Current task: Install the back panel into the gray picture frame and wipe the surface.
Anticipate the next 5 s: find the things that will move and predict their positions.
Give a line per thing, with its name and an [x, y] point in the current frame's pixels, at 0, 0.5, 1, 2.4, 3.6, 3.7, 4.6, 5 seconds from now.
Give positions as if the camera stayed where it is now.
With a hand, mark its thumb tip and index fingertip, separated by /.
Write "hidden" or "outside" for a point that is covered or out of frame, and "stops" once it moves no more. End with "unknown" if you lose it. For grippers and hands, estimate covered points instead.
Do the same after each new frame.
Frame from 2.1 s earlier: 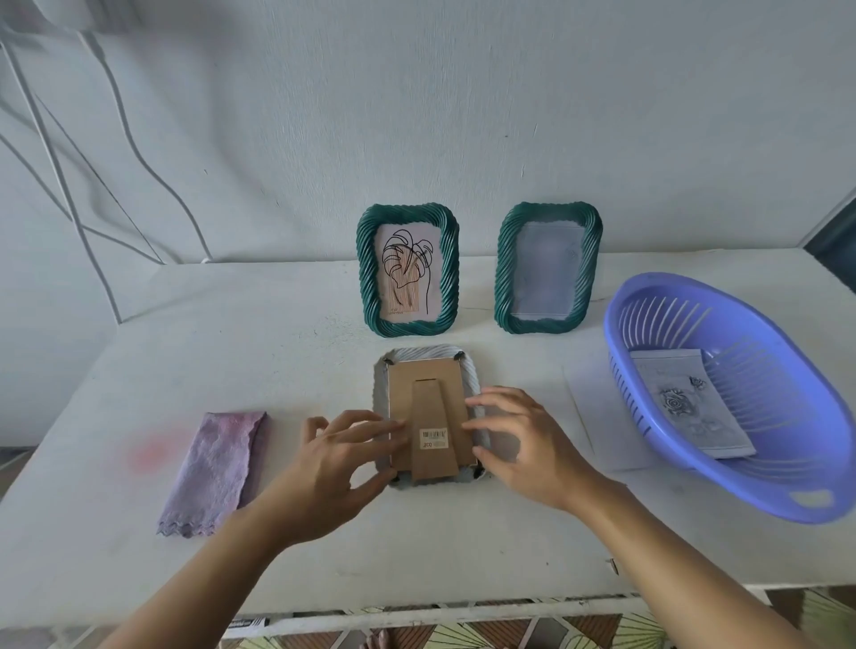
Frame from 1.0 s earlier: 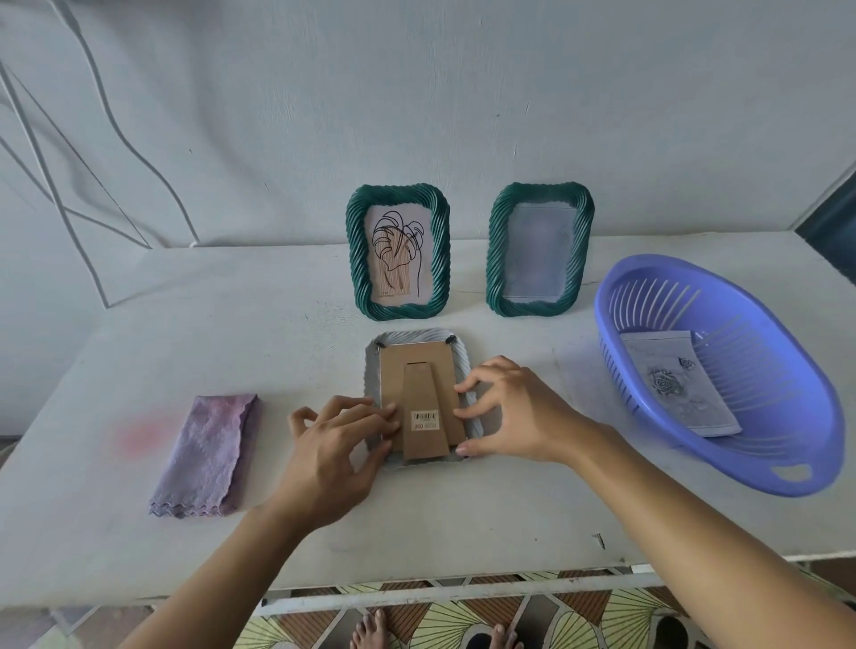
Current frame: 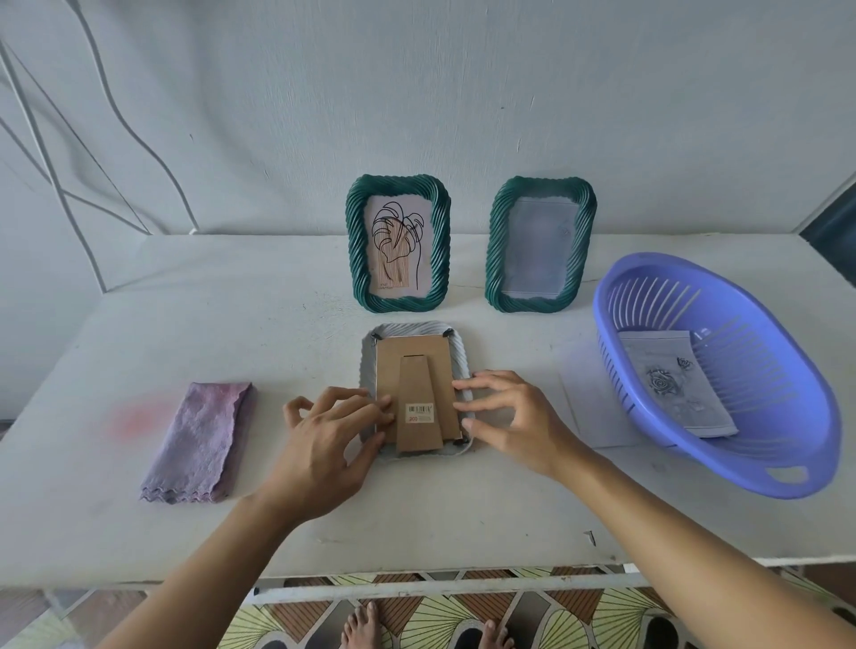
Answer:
gray picture frame: [417, 389] [417, 390] [417, 392] [418, 362] [397, 396] [397, 397] [391, 401] [391, 401]
purple cloth: [198, 442] [198, 442] [198, 442] [198, 442] [198, 442] [198, 442] [213, 439] [233, 421]
left hand: [381, 434]/[389, 424] [382, 431]/[389, 424] [380, 430]/[389, 420] [467, 410]/[443, 343] [360, 424]/[347, 390] [361, 425]/[348, 390] [193, 420]/[166, 411] [214, 397]/[210, 391]
right hand: [463, 421]/[453, 404] [450, 438]/[451, 411] [450, 432]/[451, 405] [446, 338]/[454, 319] [429, 400]/[432, 368] [430, 400]/[433, 369] [387, 366]/[387, 354] [402, 373]/[408, 349]

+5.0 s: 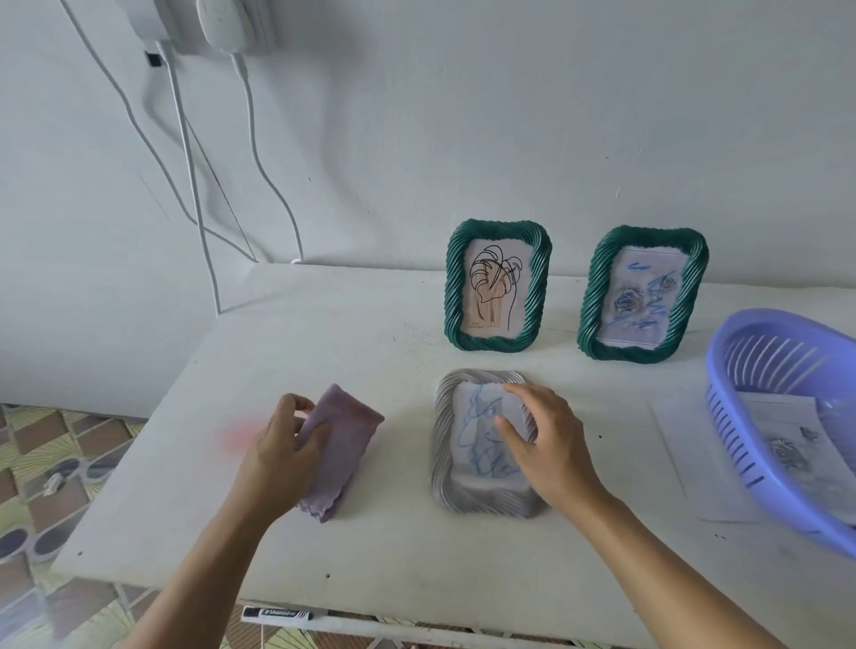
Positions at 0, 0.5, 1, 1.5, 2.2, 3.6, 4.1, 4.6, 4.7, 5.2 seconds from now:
purple cloth: [337, 448] [488, 407] [539, 378] [504, 417] [478, 391] [486, 394] [470, 449] [512, 437] [506, 417] [464, 444]
left hand: [322, 423]/[318, 417] [473, 379]/[468, 386] [470, 434]/[462, 402] [460, 478]/[457, 407] [462, 483]/[454, 391] stops
right hand: [499, 416]/[503, 391] [490, 415]/[490, 386] [561, 402]/[549, 376] [510, 442]/[494, 411] [484, 404]/[469, 389] [501, 404]/[493, 393] [485, 457]/[468, 447] [543, 449]/[518, 444] [534, 429]/[516, 426] [491, 456]/[470, 451]

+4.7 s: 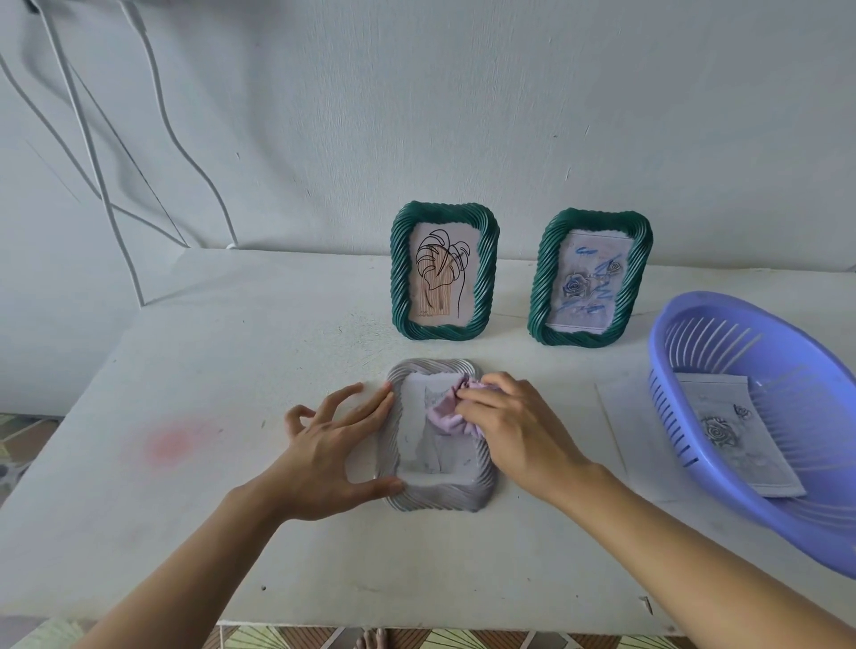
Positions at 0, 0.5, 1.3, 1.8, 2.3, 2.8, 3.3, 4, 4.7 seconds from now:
purple cloth: [453, 409] [409, 437] [408, 449] [443, 408] [453, 445] [460, 449] [447, 393] [437, 372] [391, 427]
left hand: [404, 484]/[397, 388] [405, 485]/[397, 389] [404, 485]/[397, 389] [404, 484]/[398, 388] [404, 484]/[398, 388] [404, 482]/[396, 388] [405, 486]/[399, 388] [405, 416]/[404, 387] [363, 365]/[384, 370]
right hand: [481, 420]/[463, 418] [437, 451]/[416, 446] [430, 457]/[412, 457] [468, 419]/[452, 418] [482, 446]/[457, 449] [485, 448]/[469, 456] [472, 403]/[456, 401] [452, 370]/[437, 353] [472, 399]/[460, 375]

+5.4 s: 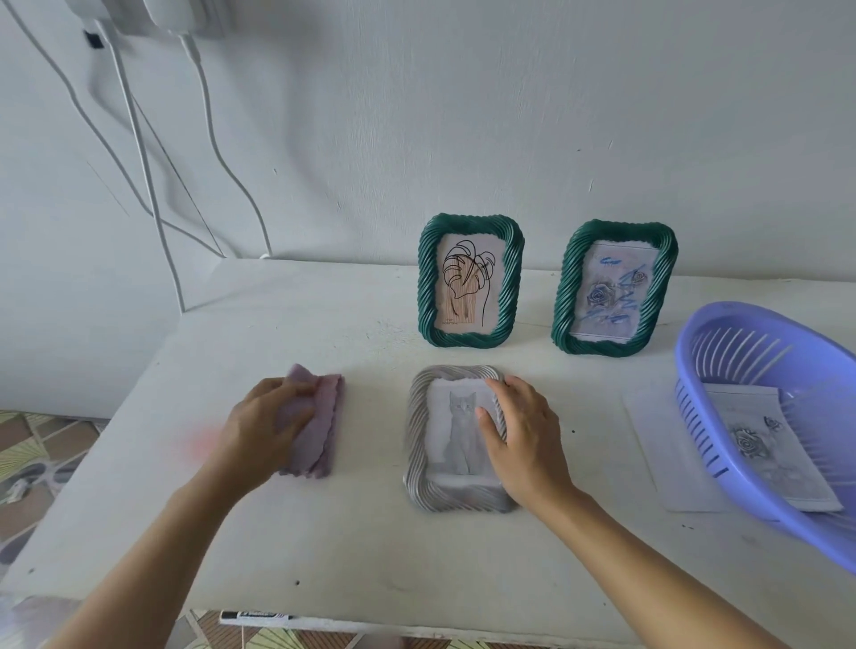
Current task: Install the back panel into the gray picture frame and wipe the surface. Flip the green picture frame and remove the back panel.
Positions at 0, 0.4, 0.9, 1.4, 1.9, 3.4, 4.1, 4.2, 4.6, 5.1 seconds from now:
gray picture frame: [461, 438] [461, 438] [463, 438] [468, 439] [465, 438] [349, 283] stops
left hand: [308, 414]/[319, 396] [309, 420]/[328, 399] [350, 413]/[363, 390] [428, 415]/[417, 411] [413, 397]/[434, 403] [297, 261]/[302, 271] [302, 271]/[279, 233] [299, 271]/[282, 231] [396, 287]/[401, 261] [431, 293]/[438, 265]
right hand: [483, 408]/[489, 384] [496, 408]/[507, 382] [503, 404]/[510, 383] [501, 402]/[509, 414] [520, 385]/[497, 396] [387, 254]/[394, 221] [381, 253]/[395, 215] [386, 249]/[398, 208] [493, 264]/[493, 249] [504, 282]/[507, 253]

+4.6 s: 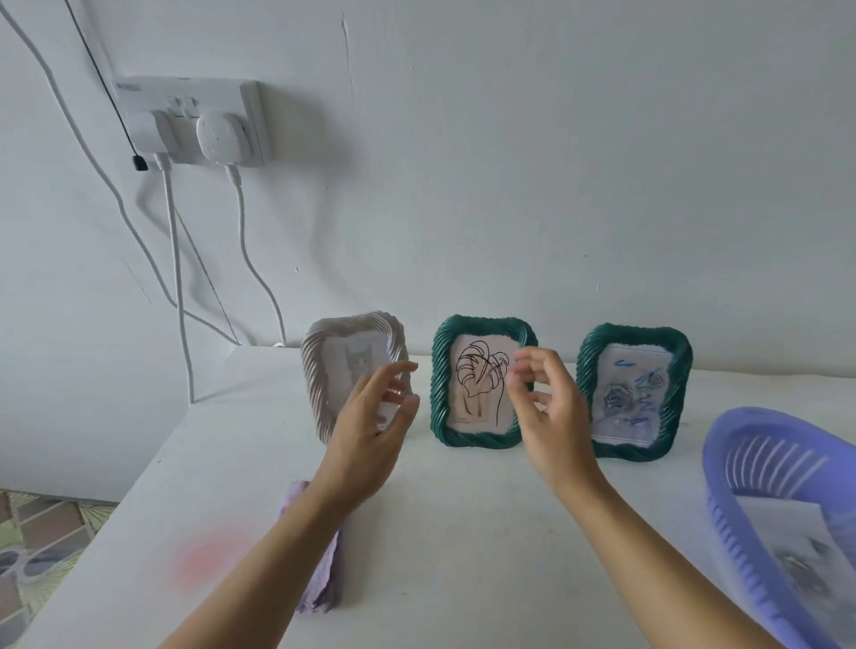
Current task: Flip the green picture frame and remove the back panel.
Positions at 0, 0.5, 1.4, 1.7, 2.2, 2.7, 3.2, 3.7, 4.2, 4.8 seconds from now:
green picture frame: [483, 381] [485, 381] [512, 473] [533, 540] [533, 564] [459, 568] [504, 586] [510, 584] stops
brown cardboard back panel: hidden hidden hidden hidden hidden [470, 578] [504, 585] [511, 585] stops
left hand: [413, 395]/[418, 369] [446, 394]/[454, 366] [449, 464]/[469, 423] [462, 517]/[480, 481] [492, 512]/[495, 490] [453, 506]/[447, 459] [447, 553]/[446, 504] [459, 547]/[456, 526] [455, 485]/[460, 483] [461, 489]/[461, 491]
right hand: [511, 373]/[510, 358] [520, 385]/[522, 355] [571, 456]/[575, 416] [592, 498]/[590, 461] [553, 512]/[560, 490] [469, 545]/[455, 515] [508, 561]/[503, 527] [508, 558]/[506, 526] [483, 541]/[490, 496] [501, 534]/[507, 505]

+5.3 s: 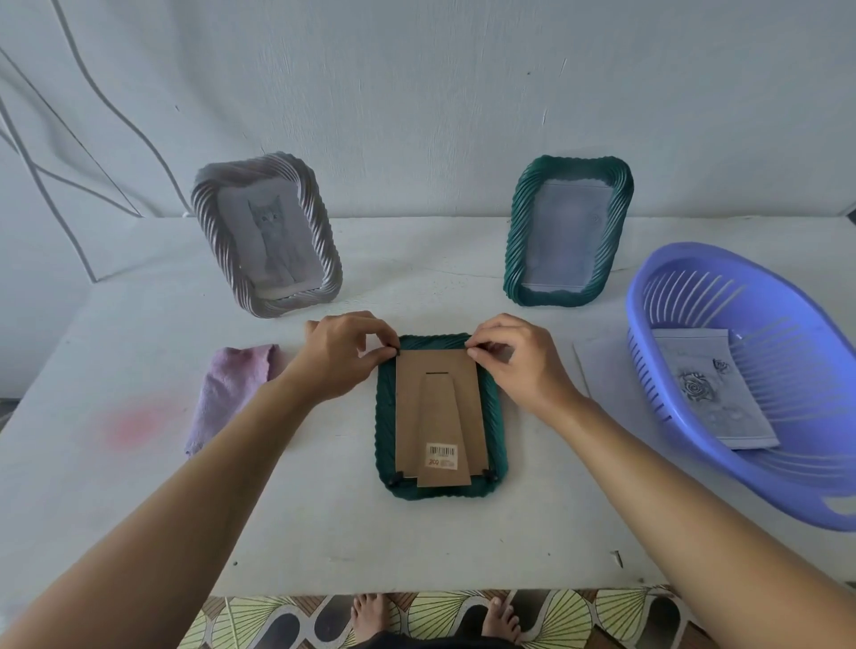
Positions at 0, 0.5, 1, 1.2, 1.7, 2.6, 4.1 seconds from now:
green picture frame: [440, 416] [440, 413] [438, 412] [438, 412] [439, 414] [432, 388] [431, 387]
brown cardboard back panel: [440, 415] [440, 412] [438, 410] [438, 409] [438, 413] [432, 387] [430, 389]
left hand: [393, 345]/[396, 347] [397, 340]/[394, 343] [393, 329]/[389, 342] [397, 329]/[392, 339] [406, 482]/[401, 447] [405, 456]/[397, 450] [388, 377]/[384, 356]
right hand: [473, 352]/[469, 345] [467, 340]/[477, 341] [469, 337]/[477, 344] [472, 337]/[474, 338] [477, 479]/[477, 435] [472, 453]/[476, 436] [420, 378]/[440, 361]

